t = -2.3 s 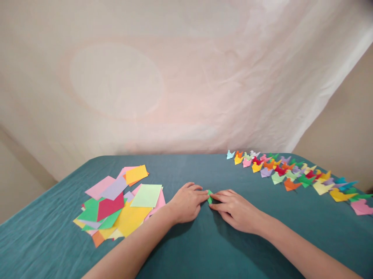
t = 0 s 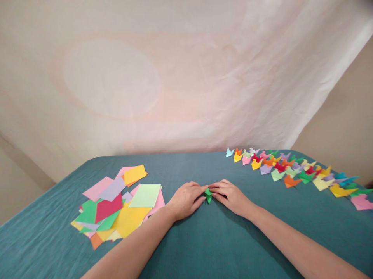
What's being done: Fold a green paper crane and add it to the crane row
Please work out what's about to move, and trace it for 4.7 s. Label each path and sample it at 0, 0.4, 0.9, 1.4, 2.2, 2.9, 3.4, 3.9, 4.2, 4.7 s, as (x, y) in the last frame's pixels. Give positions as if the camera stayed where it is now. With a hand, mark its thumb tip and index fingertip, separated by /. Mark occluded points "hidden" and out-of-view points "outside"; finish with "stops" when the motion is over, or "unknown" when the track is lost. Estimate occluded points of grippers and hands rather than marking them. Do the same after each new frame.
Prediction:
left hand: (205, 199)/(210, 189) (206, 200)/(210, 188) (211, 204)/(214, 194) (209, 207)/(214, 201) (207, 208)/(213, 199) (206, 208)/(213, 201) (206, 210)/(212, 201) (206, 212)/(212, 200) stops
right hand: (213, 195)/(207, 194) (213, 191)/(208, 193) (213, 190)/(211, 193) (212, 189)/(211, 192) (213, 192)/(206, 191) (217, 198)/(207, 194) (216, 198)/(208, 193) (214, 196)/(207, 191) (212, 191)/(206, 188) (222, 190)/(206, 183)

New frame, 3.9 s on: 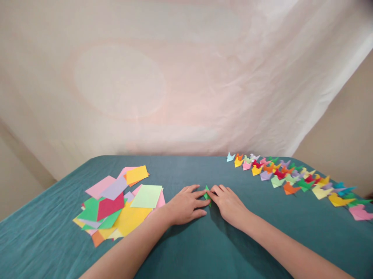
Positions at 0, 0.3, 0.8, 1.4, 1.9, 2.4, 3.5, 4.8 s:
left hand: (207, 215)/(212, 203) (208, 216)/(213, 205) (206, 218)/(212, 204) (206, 213)/(212, 197) (208, 210)/(209, 194) (210, 208)/(211, 194) (212, 214)/(214, 194) (211, 218)/(214, 196)
right hand: (215, 199)/(207, 194) (212, 194)/(207, 191) (223, 194)/(207, 186) (221, 202)/(208, 196) (218, 202)/(208, 196) (217, 203)/(209, 199) (218, 204)/(210, 200) (223, 202)/(211, 197)

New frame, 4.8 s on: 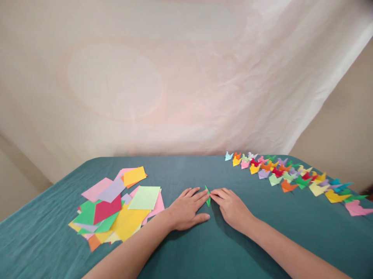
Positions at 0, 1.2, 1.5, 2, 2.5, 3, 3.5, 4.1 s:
left hand: (210, 218)/(213, 196) (216, 224)/(212, 202) (216, 223)/(212, 203) (215, 225)/(211, 203) (214, 224)/(211, 203) (214, 223)/(212, 203) (211, 226)/(212, 207) (209, 218)/(208, 210)
right hand: (221, 202)/(209, 196) (215, 200)/(209, 200) (216, 200)/(207, 198) (211, 196)/(206, 193) (214, 190)/(204, 189) (218, 201)/(206, 195) (216, 202)/(206, 195) (218, 205)/(206, 200)

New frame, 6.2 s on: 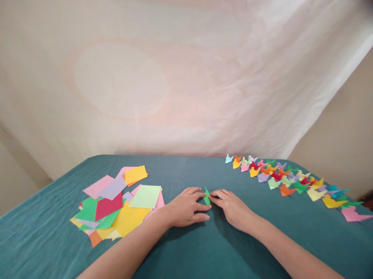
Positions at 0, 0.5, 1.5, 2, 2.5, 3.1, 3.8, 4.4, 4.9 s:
left hand: (208, 220)/(213, 210) (205, 208)/(210, 198) (206, 202)/(208, 201) stops
right hand: (220, 205)/(208, 200) (229, 210)/(208, 201) (231, 208)/(210, 201) (233, 208)/(210, 199) (234, 209)/(211, 200) (234, 209)/(210, 198) (234, 209)/(210, 198) (233, 209)/(210, 201) (229, 207)/(211, 199)

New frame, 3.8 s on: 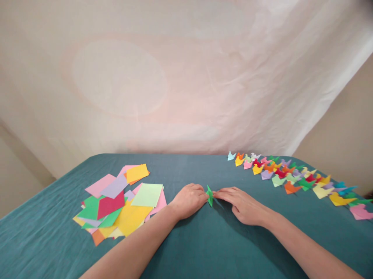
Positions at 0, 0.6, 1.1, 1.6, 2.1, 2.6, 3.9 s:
right hand: (237, 207)/(213, 196) (236, 207)/(212, 199) (232, 205)/(213, 198) (231, 204)/(213, 198) (231, 204)/(213, 198) (231, 204)/(213, 198) (226, 202)/(211, 198)

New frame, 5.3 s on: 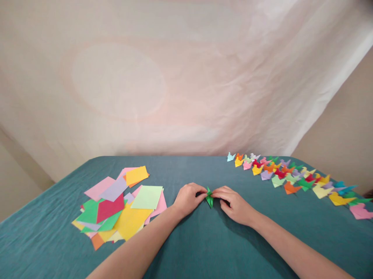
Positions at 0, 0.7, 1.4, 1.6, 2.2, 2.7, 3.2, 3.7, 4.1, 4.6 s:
left hand: (207, 195)/(209, 195) (207, 198)/(208, 194) (213, 208)/(212, 199) (210, 204)/(213, 198) (212, 208)/(213, 199) (210, 207)/(213, 199) (208, 209)/(213, 199) (208, 210)/(214, 201) (209, 210)/(213, 203) (209, 212)/(211, 204)
right hand: (223, 201)/(210, 198) (213, 202)/(210, 197) (214, 201)/(208, 197) (215, 202)/(208, 197) (216, 206)/(209, 198) (216, 210)/(208, 201) (218, 219)/(210, 208) (219, 204)/(211, 198) (214, 204)/(208, 196) (212, 204)/(207, 193)

